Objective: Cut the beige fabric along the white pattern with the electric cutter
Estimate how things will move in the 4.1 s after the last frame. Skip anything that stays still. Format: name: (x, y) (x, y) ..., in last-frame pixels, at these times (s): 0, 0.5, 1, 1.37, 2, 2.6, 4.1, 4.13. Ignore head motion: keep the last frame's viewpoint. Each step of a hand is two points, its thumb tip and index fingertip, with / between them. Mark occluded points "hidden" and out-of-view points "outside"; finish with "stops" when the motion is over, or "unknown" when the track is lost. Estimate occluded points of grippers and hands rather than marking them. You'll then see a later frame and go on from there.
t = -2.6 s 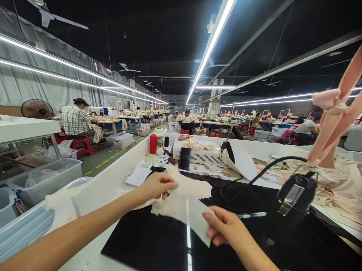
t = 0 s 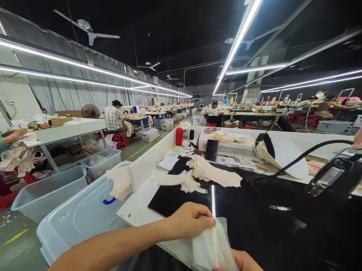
black electric cutter: (328, 184) (328, 184) (328, 184) (316, 180) (290, 176) (280, 174) stops
white pattern with beige fabric: (213, 248) (232, 248) (221, 249) (223, 252) (220, 254) stops
left hand: (218, 225)/(213, 230) (236, 235)/(237, 231) (247, 266)/(248, 263) (256, 263)/(259, 261) outside/(265, 261) outside/(265, 261) outside/(262, 263) outside/(262, 263)

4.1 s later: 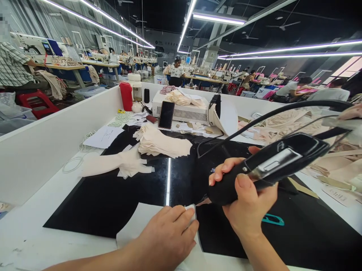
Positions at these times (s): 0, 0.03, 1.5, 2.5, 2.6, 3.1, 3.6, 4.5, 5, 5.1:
black electric cutter: (266, 169) (263, 169) (253, 168) (251, 169) (251, 170) (277, 177) (313, 205) (313, 210) stops
white pattern with beige fabric: (158, 233) (158, 233) (155, 233) (154, 233) (154, 233) (153, 216) (152, 209) stops
left hand: (197, 236)/(196, 223) (197, 235)/(196, 222) (193, 232)/(195, 219) (192, 232)/(195, 219) (192, 232)/(195, 219) (180, 209)/(183, 201) (200, 244)/(201, 230) (195, 238)/(197, 234) (198, 242)/(197, 235) (197, 243)/(197, 236)
right hand: (234, 168)/(249, 153) (232, 169)/(248, 153) (218, 172)/(232, 159) (214, 172)/(230, 165) (214, 171)/(229, 163) (235, 175)/(252, 162) (256, 198)/(278, 174) (260, 200)/(283, 179) (256, 201)/(278, 178) (256, 201)/(279, 178)

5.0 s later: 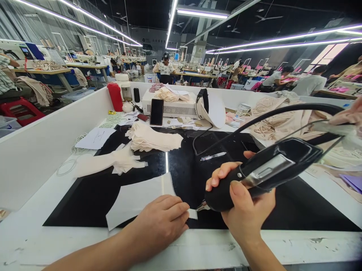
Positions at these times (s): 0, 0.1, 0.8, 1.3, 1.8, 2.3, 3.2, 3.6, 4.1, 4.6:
black electric cutter: (263, 173) (262, 173) (261, 173) (261, 174) (261, 174) (261, 176) (267, 176) (272, 179) (252, 171) (254, 171)
right hand: (228, 175)/(246, 155) (228, 175)/(246, 155) (226, 175)/(245, 155) (227, 177)/(246, 155) (226, 174)/(244, 155) (226, 178)/(244, 158) (232, 177)/(253, 158) (233, 179)/(254, 158) (220, 173)/(240, 154) (220, 173)/(240, 155)

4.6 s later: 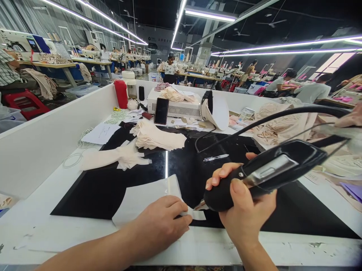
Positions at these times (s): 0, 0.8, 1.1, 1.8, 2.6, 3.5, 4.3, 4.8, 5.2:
black electric cutter: (264, 174) (271, 185) (267, 185) (282, 190) (255, 161) (237, 152) (221, 153) (222, 154) (226, 154)
white pattern with beige fabric: (153, 202) (153, 201) (153, 202) (153, 202) (164, 208) (167, 206) (162, 207) stops
left hand: (190, 221)/(192, 220) (190, 221)/(192, 220) (189, 222)/(192, 220) (188, 220)/(189, 223) (171, 197)/(175, 201) (182, 209)/(188, 194) (176, 209)/(187, 189) (176, 209)/(184, 194) (177, 210)/(181, 195)
right hand: (228, 174)/(249, 157) (234, 184)/(253, 164) (228, 184)/(246, 163) (239, 187)/(260, 167) (228, 157)/(242, 153) (216, 155)/(229, 148) (202, 157)/(214, 150) (201, 158)/(215, 152) (205, 158)/(218, 151)

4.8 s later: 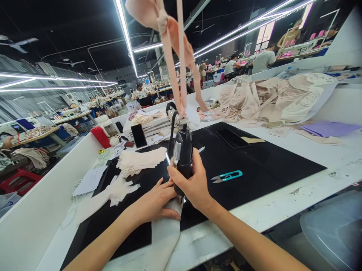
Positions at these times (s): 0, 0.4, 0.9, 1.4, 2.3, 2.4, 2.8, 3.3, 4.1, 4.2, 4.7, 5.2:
black electric cutter: (182, 156) (186, 155) (187, 157) (187, 160) (187, 161) (189, 160) (191, 158) (193, 167) (208, 168) (205, 168) (182, 150) (179, 151)
white pattern with beige fabric: (166, 228) (166, 228) (166, 229) (166, 231) (166, 233) (165, 234) (159, 230) (161, 225) (162, 231) (163, 230) (163, 229) (162, 228)
left hand: (180, 223)/(183, 203) (181, 223)/(180, 206) (181, 223)/(182, 206) (180, 222)/(187, 201) (178, 223)/(182, 200) (173, 216)/(174, 209) (161, 220)/(170, 224) (167, 202)/(175, 199) (169, 204)/(175, 201) stops
right hand: (167, 167)/(177, 157) (172, 165)/(180, 155) (172, 168)/(180, 158) (171, 172)/(180, 159) (170, 174)/(179, 163) (171, 171)/(181, 161) (174, 166)/(185, 158) (176, 177)/(184, 163) (189, 179)/(197, 158) (188, 178)/(196, 156) (167, 158)/(179, 147) (164, 160)/(174, 149)

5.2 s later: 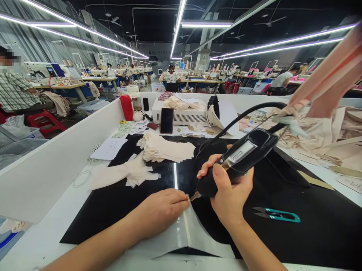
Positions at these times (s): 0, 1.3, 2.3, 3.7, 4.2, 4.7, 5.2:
black electric cutter: (238, 160) (250, 168) (247, 174) (317, 216) (323, 225) (291, 204) (274, 194)
white pattern with beige fabric: (173, 228) (172, 228) (171, 229) (168, 227) (166, 226) stops
left hand: (184, 208)/(192, 206) (183, 210)/(188, 209) (187, 224)/(192, 223) (199, 234)/(202, 232) (194, 245)/(201, 243) stops
right hand: (210, 162)/(226, 154) (220, 169)/(234, 164) (216, 175)/(230, 172) (264, 209)/(280, 189) (267, 220)/(286, 202) (247, 203)/(262, 197) (235, 195)/(252, 181)

